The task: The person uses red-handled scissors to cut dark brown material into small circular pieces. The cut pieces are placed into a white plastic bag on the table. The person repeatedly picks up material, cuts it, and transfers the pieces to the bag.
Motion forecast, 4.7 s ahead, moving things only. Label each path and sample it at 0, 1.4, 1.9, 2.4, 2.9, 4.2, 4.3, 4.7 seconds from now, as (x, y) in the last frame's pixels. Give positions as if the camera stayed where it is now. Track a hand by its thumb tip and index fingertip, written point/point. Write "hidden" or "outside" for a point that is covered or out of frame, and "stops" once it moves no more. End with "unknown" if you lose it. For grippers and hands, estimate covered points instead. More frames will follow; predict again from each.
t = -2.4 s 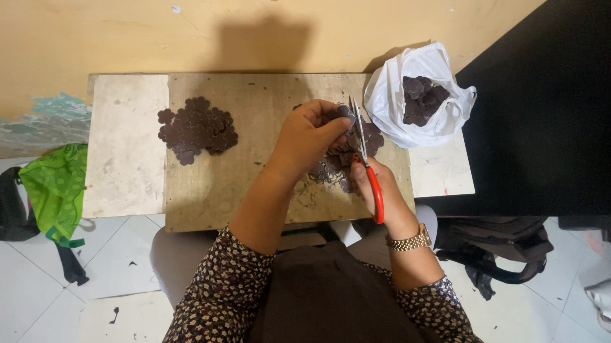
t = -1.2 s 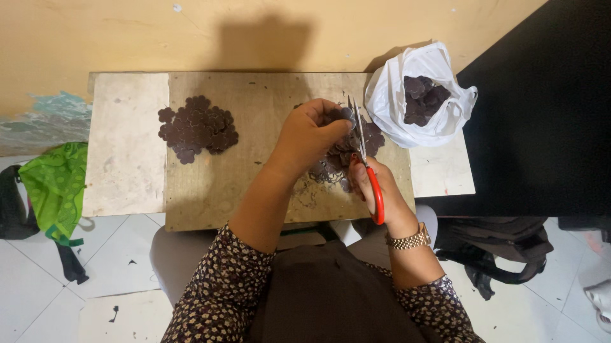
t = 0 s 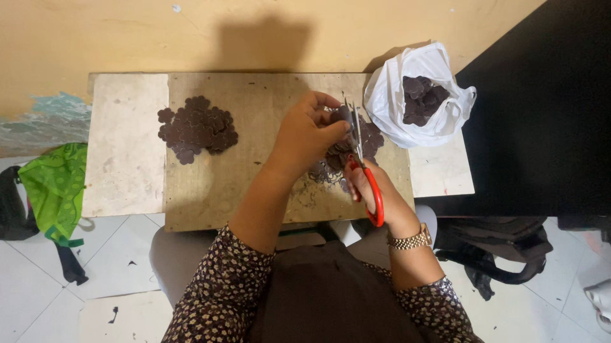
dark brown flower-shaped piece: (343, 117) (349, 111) (348, 113) (349, 119) (351, 118) (355, 127) stops
left hand: (345, 125)/(338, 107) (349, 118)/(336, 88) (348, 120)/(336, 92) (350, 128)/(342, 114) (353, 126)/(344, 112) (356, 133)/(351, 131) stops
right hand: (357, 170)/(351, 183) (362, 166)/(362, 176) (363, 169)/(362, 180) (361, 172)/(357, 179) (366, 171)/(359, 177) (371, 183)/(354, 183) (371, 184)/(352, 183) (372, 185)/(346, 179)

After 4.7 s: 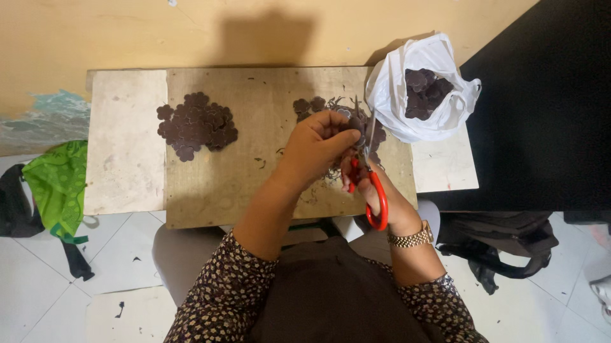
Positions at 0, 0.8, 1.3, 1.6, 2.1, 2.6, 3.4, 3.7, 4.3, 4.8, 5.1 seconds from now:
left hand: (355, 133)/(352, 128) (356, 140)/(353, 138) (361, 141)/(357, 139) (360, 138)/(354, 137) (357, 135)/(355, 135) (357, 133)/(354, 132) (349, 128)/(349, 130) (352, 128)/(351, 132) (354, 124)/(353, 127) (356, 135)/(355, 116) (353, 135)/(351, 124)
right hand: (369, 184)/(343, 177) (372, 188)/(343, 175) (370, 182)/(342, 167) (368, 178)/(352, 173) (375, 182)/(346, 172) (372, 177)/(355, 177) (366, 174)/(358, 181) (368, 175)/(356, 181) (365, 162)/(359, 178) stops

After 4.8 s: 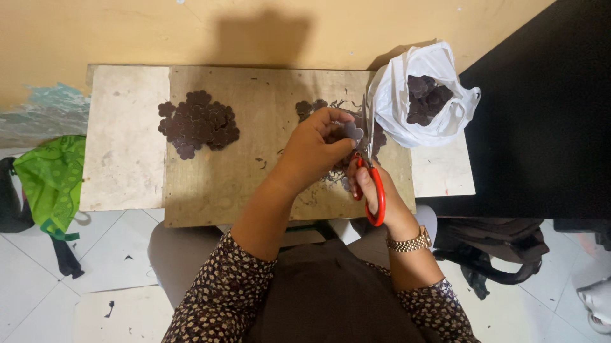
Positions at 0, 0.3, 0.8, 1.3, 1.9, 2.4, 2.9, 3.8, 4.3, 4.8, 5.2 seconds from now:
red-handled scissors: (368, 160) (366, 162) (369, 179) (374, 187) (385, 189) (381, 185) (407, 131) (357, 162) stops
dark brown flower-shaped piece: (352, 133) (351, 133) (244, 137) hidden hidden hidden hidden hidden hidden hidden hidden
dark brown flower-shaped piece: hidden hidden hidden hidden hidden (337, 135) (345, 122) (341, 111) (347, 113) stops
left hand: (352, 142)/(352, 123) (349, 142)/(347, 131) (244, 132)/(242, 129) (278, 180)/(241, 148) (345, 140)/(329, 129) (344, 139)/(334, 121) (338, 126)/(337, 121) (336, 120)/(334, 113) (344, 123)/(337, 120) (344, 125)/(338, 124) (341, 125)/(336, 127)
right hand: (364, 170)/(351, 179) (361, 171)/(351, 182) (356, 186)/(358, 201) (360, 191)/(359, 197) (371, 185)/(370, 196) (364, 181)/(365, 194) (372, 134)/(381, 139) (330, 179)/(332, 175) (339, 173)/(334, 171) (357, 175)/(338, 177) (353, 176)/(344, 183)

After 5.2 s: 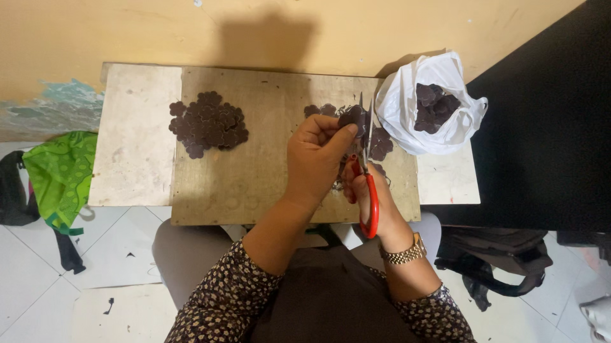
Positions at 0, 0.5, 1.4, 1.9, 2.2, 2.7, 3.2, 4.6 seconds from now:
dark brown flower-shaped piece: (354, 121) (354, 121) (352, 123) (353, 127) (353, 127) (354, 131) (354, 132) (354, 138)
left hand: (350, 129)/(345, 130) (350, 128)/(343, 129) (350, 129)/(342, 124) (353, 133)/(346, 130) (351, 133)/(346, 129) (352, 137)/(346, 134) (352, 138)/(345, 136) (356, 143)/(352, 143)
right hand: (359, 176)/(349, 183) (365, 179)/(352, 186) (363, 180)/(356, 189) (364, 182)/(352, 187) (363, 181)/(354, 187) (363, 184)/(346, 181) (365, 188)/(346, 183) (370, 197)/(341, 172)

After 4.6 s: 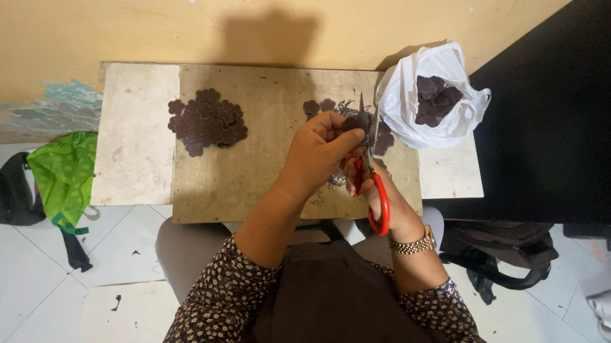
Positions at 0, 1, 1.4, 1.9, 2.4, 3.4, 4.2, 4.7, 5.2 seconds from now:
dark brown flower-shaped piece: (356, 127) (364, 138) (361, 137) (359, 136) (357, 138) (356, 136) (348, 131) stops
left hand: (358, 132)/(354, 132) (365, 143)/(360, 145) (363, 141)/(361, 140) (359, 139)/(354, 141) (358, 139)/(355, 138) (356, 137)/(356, 138) (348, 131)/(347, 135) (353, 130)/(349, 140) (350, 132)/(348, 140)
right hand: (373, 186)/(343, 162) (378, 188)/(346, 176) (374, 181)/(351, 178) (372, 188)/(344, 170) (376, 188)/(347, 186) (363, 175)/(346, 177) (360, 184)/(339, 180) (360, 180)/(341, 179) (365, 178)/(350, 185)

